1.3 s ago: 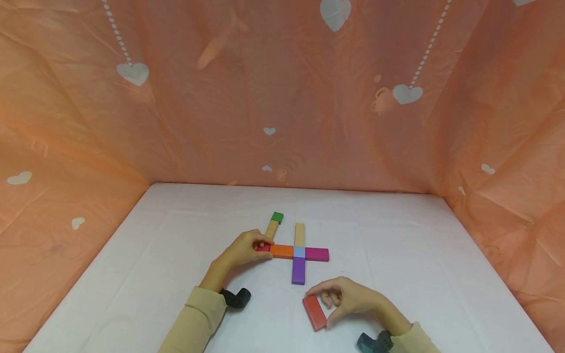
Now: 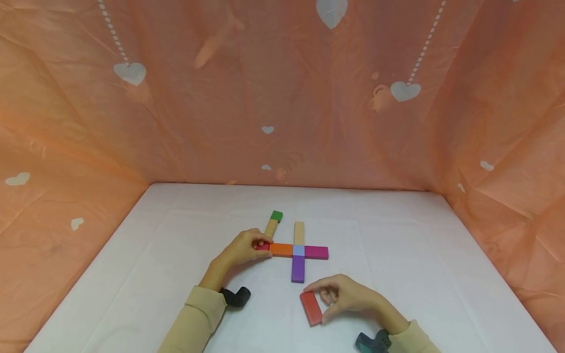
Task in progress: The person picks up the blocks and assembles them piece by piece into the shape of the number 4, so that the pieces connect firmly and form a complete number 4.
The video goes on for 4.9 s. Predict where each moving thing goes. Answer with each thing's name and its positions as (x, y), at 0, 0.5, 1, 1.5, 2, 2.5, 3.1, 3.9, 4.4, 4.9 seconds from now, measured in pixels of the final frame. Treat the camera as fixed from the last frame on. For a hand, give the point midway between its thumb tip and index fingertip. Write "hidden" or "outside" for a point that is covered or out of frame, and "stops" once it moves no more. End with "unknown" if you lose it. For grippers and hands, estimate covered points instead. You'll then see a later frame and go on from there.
red rectangular block: (311, 308) (308, 306) (305, 305) (302, 304) (303, 303) (302, 304) (301, 303) stops
right hand: (308, 306) (306, 304) (302, 304) (299, 304) (302, 304) (301, 304) (300, 304) stops

